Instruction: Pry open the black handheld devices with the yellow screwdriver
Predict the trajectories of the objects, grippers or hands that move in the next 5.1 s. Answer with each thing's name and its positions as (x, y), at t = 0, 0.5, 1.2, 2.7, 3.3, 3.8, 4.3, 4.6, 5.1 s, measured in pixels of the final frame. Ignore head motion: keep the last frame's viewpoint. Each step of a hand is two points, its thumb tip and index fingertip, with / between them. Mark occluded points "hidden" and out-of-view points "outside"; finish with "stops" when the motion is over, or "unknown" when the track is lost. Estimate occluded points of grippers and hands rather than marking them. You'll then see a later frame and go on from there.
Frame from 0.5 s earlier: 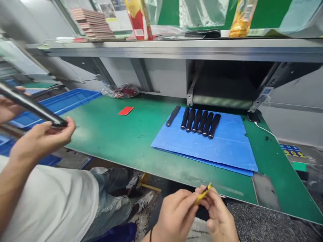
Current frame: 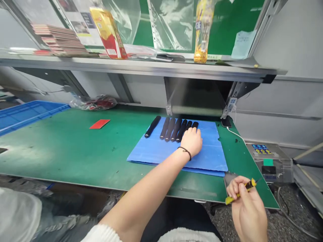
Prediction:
yellow blade tool (screwdriver): (241, 192) (234, 194) (188, 207) (180, 189) (187, 174) (191, 162) (189, 165) (186, 176) (182, 185)
black handheld device: (194, 129) (204, 140) (141, 182) (135, 197) (146, 214) (147, 221) (147, 218) (146, 214) (145, 211)
left hand: (201, 140)/(199, 135) (199, 149)/(202, 142) (116, 193)/(130, 173) (125, 194)/(133, 181) (133, 200)/(145, 204) (137, 202)/(146, 214) (135, 198)/(147, 207) (132, 194)/(146, 199) (129, 189)/(141, 197)
right hand: (242, 183)/(236, 182) (226, 189)/(225, 186) (158, 216)/(164, 231) (159, 194)/(158, 187) (159, 183)/(156, 184) (137, 208)/(160, 180) (134, 210)/(161, 192) (129, 223)/(156, 200) outside/(153, 212)

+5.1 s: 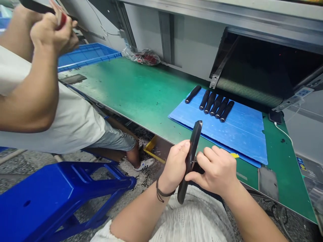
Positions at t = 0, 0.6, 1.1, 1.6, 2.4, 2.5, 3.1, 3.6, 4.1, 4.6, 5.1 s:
yellow blade tool (screwdriver): (218, 158) (210, 165) (209, 165) (205, 171) (190, 165) (188, 165) (197, 176) (205, 170) (210, 169) (219, 165) (221, 157)
black handheld device: (190, 162) (184, 157) (184, 153) (178, 148) (159, 141) (161, 143) (175, 170) (177, 171) (177, 171) (188, 167) (185, 183)
left hand: (190, 139)/(193, 151) (184, 135)/(190, 143) (182, 132)/(190, 140) (174, 127)/(181, 134) (151, 127)/(158, 129) (152, 128)/(159, 131) (179, 164)/(174, 172) (181, 166)/(176, 173) (177, 164)/(176, 172) (182, 155)/(184, 172) (193, 162)/(198, 168)
right hand: (185, 177)/(204, 166) (178, 187)/(192, 169) (177, 188)/(194, 171) (173, 193)/(191, 181) (193, 167)/(184, 147) (177, 174)/(181, 149) (183, 187)/(187, 171) (175, 202)/(193, 184) (178, 195)/(196, 184) (185, 171)/(198, 169) (196, 174)/(207, 161)

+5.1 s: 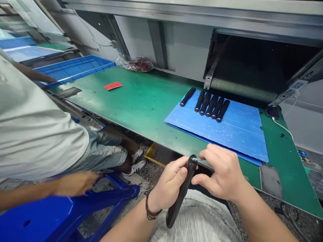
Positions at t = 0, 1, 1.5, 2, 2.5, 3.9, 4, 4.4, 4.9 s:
yellow blade tool (screwdriver): (217, 159) (216, 163) (218, 161) (221, 160) (217, 161) (201, 182) (200, 183) (202, 183) (212, 181)
black handheld device: (182, 190) (183, 190) (183, 189) (182, 192) (182, 193) (172, 167) (171, 165) (170, 161) (148, 139)
left hand: (188, 167)/(195, 172) (185, 167)/(191, 178) (185, 170)/(189, 181) (184, 165)/(192, 176) (184, 158)/(191, 171) (164, 132)/(173, 141) (162, 133)/(171, 140) (157, 132)/(166, 137) (138, 114)/(147, 119)
right hand: (191, 179)/(204, 164) (187, 178)/(201, 165) (186, 177)/(207, 172) (186, 178)/(199, 160) (185, 176)/(200, 169) (167, 222)/(188, 197) (168, 217)/(187, 199) (171, 202)/(188, 198) (199, 167)/(181, 153)

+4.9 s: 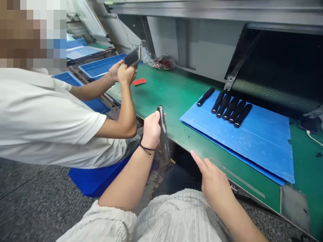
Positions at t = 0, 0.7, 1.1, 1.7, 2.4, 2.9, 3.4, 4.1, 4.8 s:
yellow blade tool (screwdriver): (223, 189) (235, 189) (238, 190) (221, 200) (238, 173) (250, 153) (235, 163) (228, 173) (225, 175)
black handheld device: (164, 135) (168, 105) stops
black handheld device: (206, 96) (208, 96) (206, 96) (198, 148) (189, 165) hidden hidden (199, 167) (198, 164)
left hand: (158, 110)/(166, 116) (208, 100)/(202, 99) (203, 99)/(205, 104) (198, 157)/(203, 149) (186, 146)/(196, 135) unknown
right hand: (210, 172)/(194, 154) (234, 194)/(230, 179) (231, 188)/(229, 181) (205, 196)/(203, 192) (216, 165)/(215, 160) (205, 159)/(226, 158) (199, 169)/(216, 168) (193, 178)/(209, 176) (193, 182)/(208, 179)

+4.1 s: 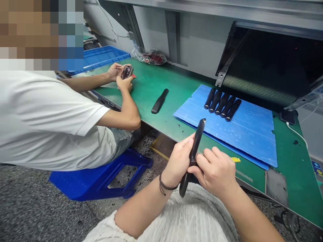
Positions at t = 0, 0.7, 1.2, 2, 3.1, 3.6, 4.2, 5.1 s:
yellow blade tool (screwdriver): (220, 161) (217, 163) (210, 170) hidden hidden (214, 174) (221, 167) (235, 164)
black handheld device: (193, 157) (191, 155) (183, 145) (167, 139) (176, 171) (179, 171) (191, 181) (193, 186)
left hand: (193, 137)/(200, 133) (192, 135)/(199, 130) (186, 127)/(192, 124) (165, 123)/(171, 122) (179, 166)/(178, 172) (178, 162)/(177, 170) (191, 163)/(194, 177) (194, 162)/(192, 181)
right hand: (188, 168)/(202, 166) (187, 172)/(201, 169) (175, 191)/(194, 179) (204, 175)/(188, 157) (174, 208)/(191, 186) (175, 198)/(196, 185) (199, 171)/(203, 172) (198, 171)/(211, 167)

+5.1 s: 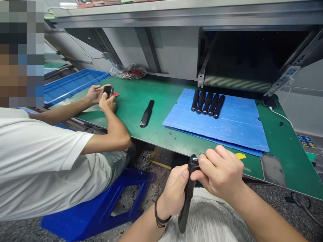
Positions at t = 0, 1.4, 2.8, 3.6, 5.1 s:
yellow blade tool (screwdriver): (225, 160) (206, 180) (213, 188) (212, 180) (210, 160)
black handheld device: (188, 193) (177, 169) (156, 105) (145, 107) (145, 107)
black handheld device: (195, 100) (195, 100) (195, 100) (190, 102) (182, 165)
left hand: (187, 168)/(190, 187) (169, 140)/(177, 158) (161, 105)/(159, 106) (193, 104)/(192, 107) (182, 147)/(190, 140)
right hand: (189, 177)/(204, 168) (178, 203)/(193, 193) (204, 187)/(195, 167) (211, 181)/(206, 171) (210, 163)/(203, 159)

